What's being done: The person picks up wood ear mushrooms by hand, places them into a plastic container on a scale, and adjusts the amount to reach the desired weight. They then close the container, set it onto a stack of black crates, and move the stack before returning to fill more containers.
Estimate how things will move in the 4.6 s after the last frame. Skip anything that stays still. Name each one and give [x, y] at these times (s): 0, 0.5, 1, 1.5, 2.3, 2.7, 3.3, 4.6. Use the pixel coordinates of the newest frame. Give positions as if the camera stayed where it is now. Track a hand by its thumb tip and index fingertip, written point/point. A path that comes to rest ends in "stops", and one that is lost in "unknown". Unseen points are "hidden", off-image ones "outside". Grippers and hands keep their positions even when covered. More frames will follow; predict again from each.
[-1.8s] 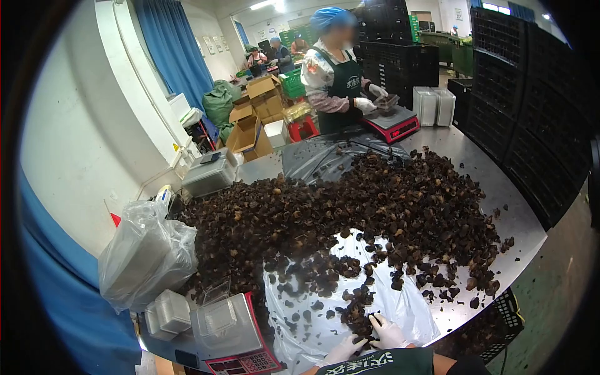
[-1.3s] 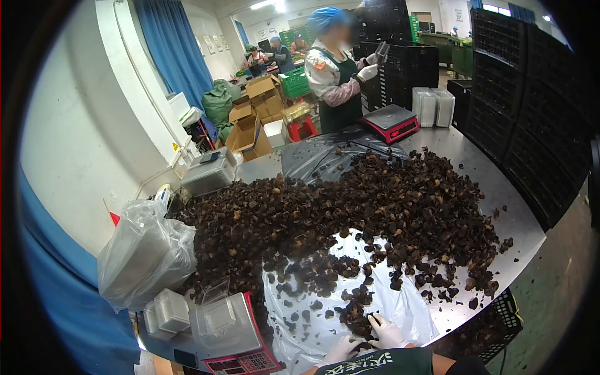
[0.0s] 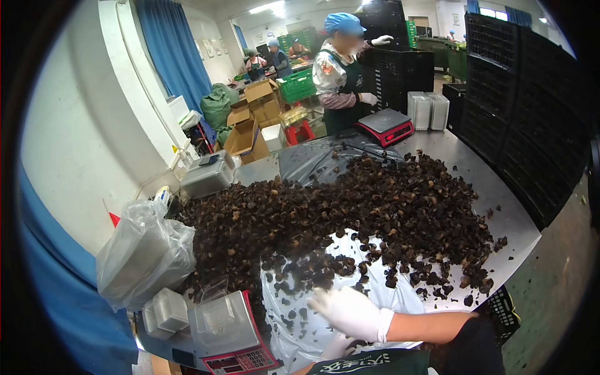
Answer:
left hand: [352, 347]/[361, 336] [354, 347]/[357, 339] [343, 325]/[348, 311] [322, 291]/[317, 274] [329, 339]/[328, 322] [335, 353]/[329, 331] [332, 351]/[312, 328] [320, 326]/[325, 319]
right hand: [331, 320]/[317, 300] [296, 334]/[274, 319] [364, 325]/[349, 316] [347, 283]/[341, 262] [360, 287]/[360, 267] [349, 339]/[341, 330] [372, 332]/[376, 297] [472, 312]/[478, 304]

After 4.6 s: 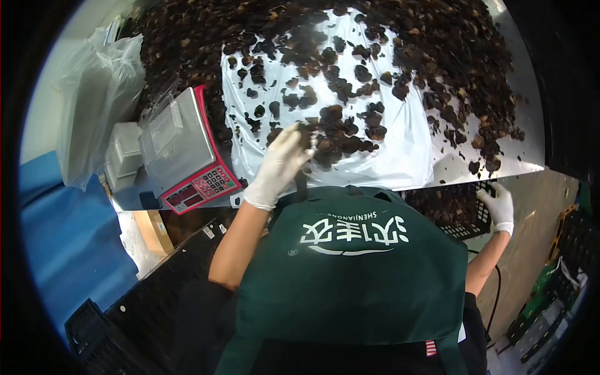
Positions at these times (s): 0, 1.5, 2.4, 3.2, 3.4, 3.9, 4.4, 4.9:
handful of wood ear mushrooms: hidden [324, 86] [334, 105] [213, 98] [150, 116] [178, 135] [187, 153] [187, 153]
left hand: [296, 133]/[305, 123] [311, 97]/[316, 76] [316, 123]/[318, 91] [213, 110]/[208, 89] [150, 124]/[148, 108] [175, 150]/[167, 136] [171, 170]/[153, 153] [169, 182]/[157, 170]
right hand: [482, 191]/[488, 184] [342, 91]/[332, 71] [352, 115]/[346, 77] [218, 107]/[206, 86] [156, 122]/[148, 102] [307, 107]/[320, 84] [306, 126]/[333, 87] [298, 127]/[301, 117]

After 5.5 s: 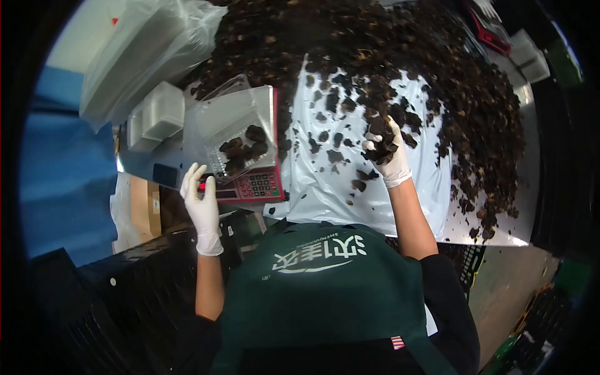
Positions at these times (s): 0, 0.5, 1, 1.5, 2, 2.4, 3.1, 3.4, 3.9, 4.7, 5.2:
handful of wood ear mushrooms: [380, 139] [224, 155] hidden hidden hidden hidden hidden hidden hidden hidden hidden
small bunch of wood ear mushrooms: hidden hidden hidden hidden hidden hidden [401, 185] [382, 177] [368, 177] hidden hidden
left hand: [211, 181]/[204, 168] [244, 174]/[199, 152] [216, 180]/[189, 168] [212, 179]/[195, 165] [202, 182]/[192, 171] [213, 176]/[205, 164] [208, 175]/[206, 167] [209, 174]/[207, 166] [201, 181]/[199, 174] [194, 189]/[193, 182] [193, 206]/[189, 199]
right hand: [390, 119]/[380, 117] [224, 141]/[221, 136] [363, 154]/[368, 142] [317, 152]/[324, 129] [369, 140]/[369, 143] [354, 183]/[361, 170] [399, 183]/[403, 180] [381, 184]/[383, 173] [358, 180]/[378, 163] [331, 146]/[334, 144] [221, 122]/[221, 117]

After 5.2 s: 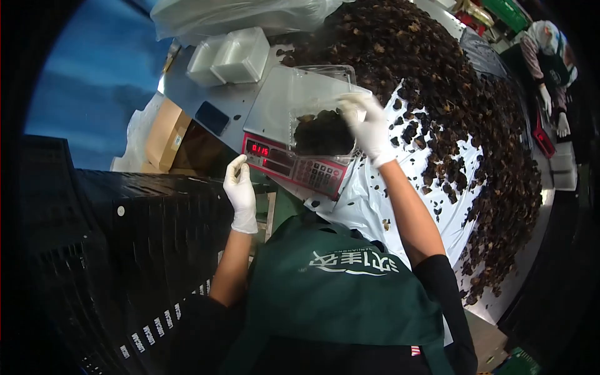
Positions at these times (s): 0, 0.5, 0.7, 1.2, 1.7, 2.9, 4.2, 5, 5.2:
left hand: [244, 165]/[244, 156] [230, 158]/[223, 150] [239, 154]/[233, 146] [243, 148]/[240, 139] [250, 148]/[247, 140] [244, 146]/[244, 139] [226, 173]/[225, 166] [224, 173]/[225, 167] [279, 163]/[280, 154]
right hand: [342, 105]/[343, 100] [431, 187]/[426, 186] [445, 203]/[443, 200] [431, 172]/[438, 166] [476, 199]/[468, 189] [444, 271]/[444, 274] [315, 122]/[313, 100] [363, 81]/[369, 73] [362, 69]/[362, 62]

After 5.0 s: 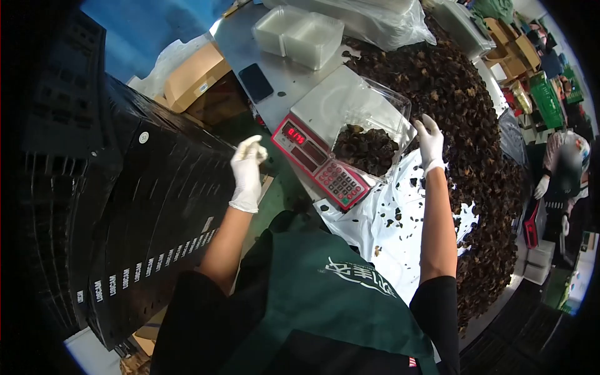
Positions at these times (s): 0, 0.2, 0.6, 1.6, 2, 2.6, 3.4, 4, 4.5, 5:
clear plastic clamshell container: [371, 136] [371, 136] [372, 133] [367, 139] [368, 131] [368, 76] hidden hidden hidden hidden
left hand: [256, 143]/[260, 138] [320, 159]/[319, 150] [334, 150]/[338, 153] [333, 157]/[331, 159] [334, 151]/[332, 141] [380, 150]/[352, 90] unknown
right hand: [417, 121]/[423, 115] [428, 113]/[427, 105] [413, 121]/[420, 111] [397, 170]/[400, 166] [402, 166]/[399, 161] [388, 176]/[385, 155] [316, 174]/[305, 170] [322, 170]/[313, 165] [376, 210]/[369, 207] [389, 231]/[383, 230]

